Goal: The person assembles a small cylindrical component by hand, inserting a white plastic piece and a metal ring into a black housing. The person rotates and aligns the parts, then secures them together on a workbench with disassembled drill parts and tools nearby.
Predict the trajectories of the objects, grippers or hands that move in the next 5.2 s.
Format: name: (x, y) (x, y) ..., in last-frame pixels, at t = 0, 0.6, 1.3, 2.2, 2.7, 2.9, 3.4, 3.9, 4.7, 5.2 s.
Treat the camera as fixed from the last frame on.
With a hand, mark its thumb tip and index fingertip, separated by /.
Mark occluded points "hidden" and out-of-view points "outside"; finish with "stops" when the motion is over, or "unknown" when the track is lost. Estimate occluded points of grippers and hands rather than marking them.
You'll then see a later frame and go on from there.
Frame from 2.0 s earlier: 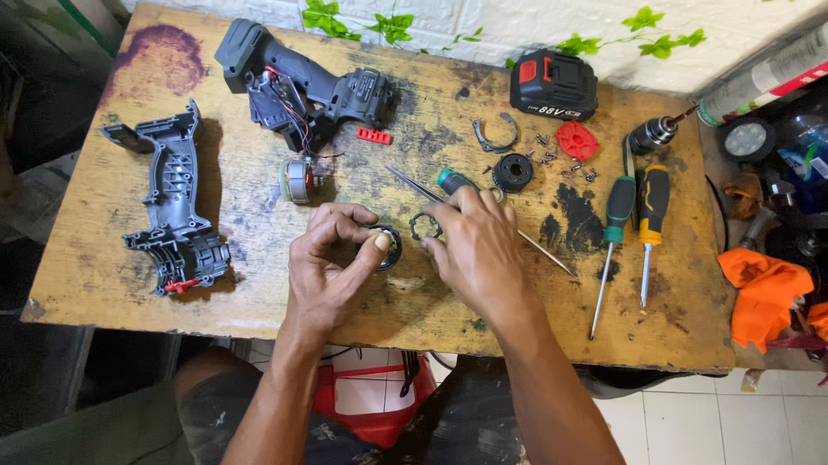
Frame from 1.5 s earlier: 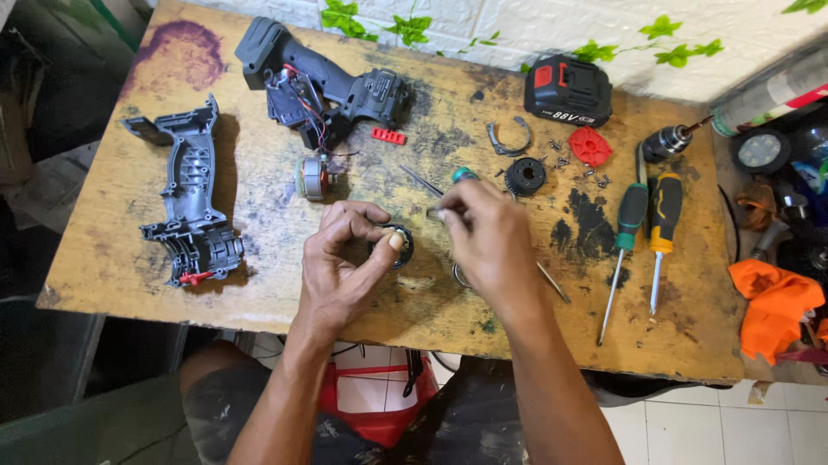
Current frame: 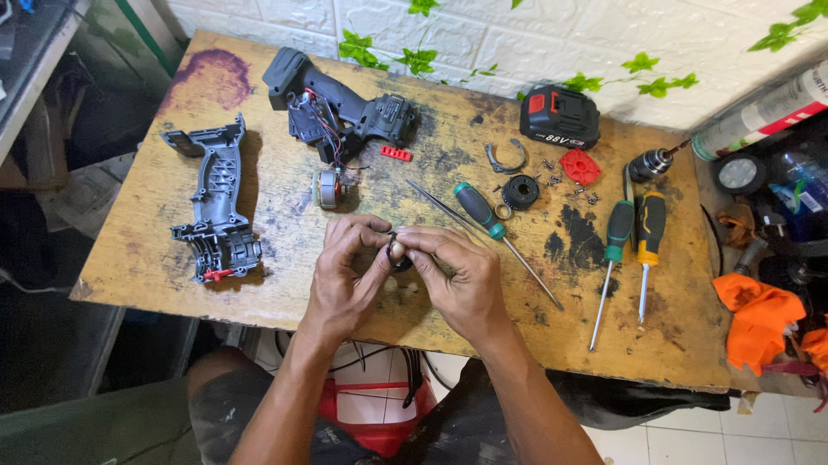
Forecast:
left hand: (398, 248)/(392, 246) (398, 248)/(393, 245) (384, 251)/(388, 223) (407, 256)/(392, 219) (409, 256)/(387, 223) (411, 256)/(383, 228) (406, 262)/(387, 222) (407, 263)/(380, 214) (409, 259)/(387, 222) (407, 263)/(389, 222)

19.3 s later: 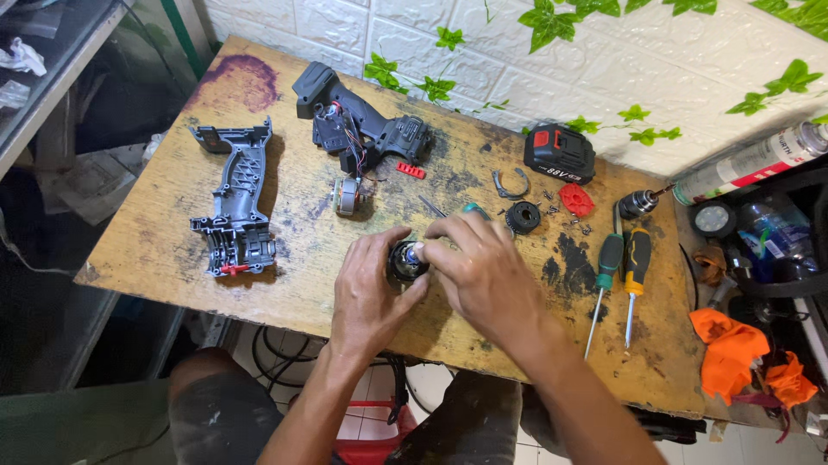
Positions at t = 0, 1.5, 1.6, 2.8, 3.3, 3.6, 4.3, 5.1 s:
left hand: (425, 281)/(409, 230) (423, 273)/(404, 242) (424, 273)/(405, 243) (428, 277)/(410, 242) (424, 282)/(404, 235) (421, 277)/(401, 255) (427, 291)/(428, 230) (413, 291)/(402, 239)
right hand: (437, 251)/(421, 259) (411, 257)/(417, 262) (411, 256)/(418, 262) (415, 261)/(422, 265) (409, 258)/(424, 268) (414, 260)/(424, 264) (417, 269)/(423, 271) (425, 266)/(413, 253)

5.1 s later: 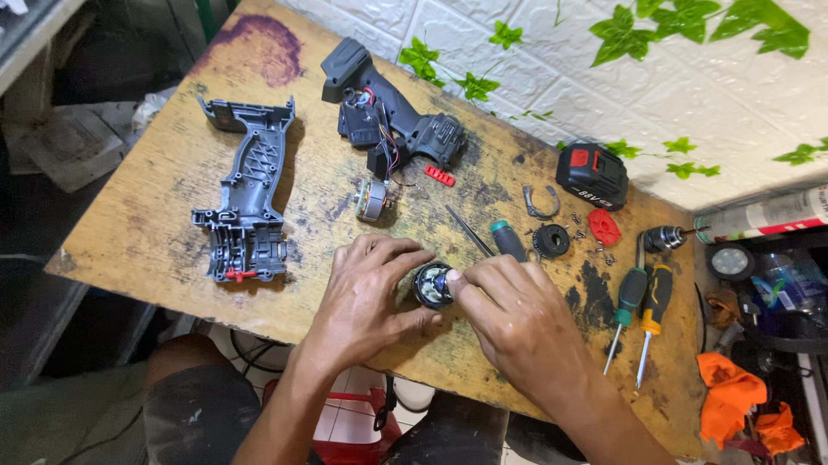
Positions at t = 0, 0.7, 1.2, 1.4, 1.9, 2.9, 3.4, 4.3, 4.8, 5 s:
left hand: (441, 316)/(434, 256) (444, 313)/(438, 257) (447, 314)/(437, 262) (445, 314)/(434, 265) (463, 313)/(460, 265) (459, 316)/(453, 268) (457, 315)/(453, 266) (458, 328)/(454, 261) (458, 310)/(455, 266) (455, 319)/(457, 266)

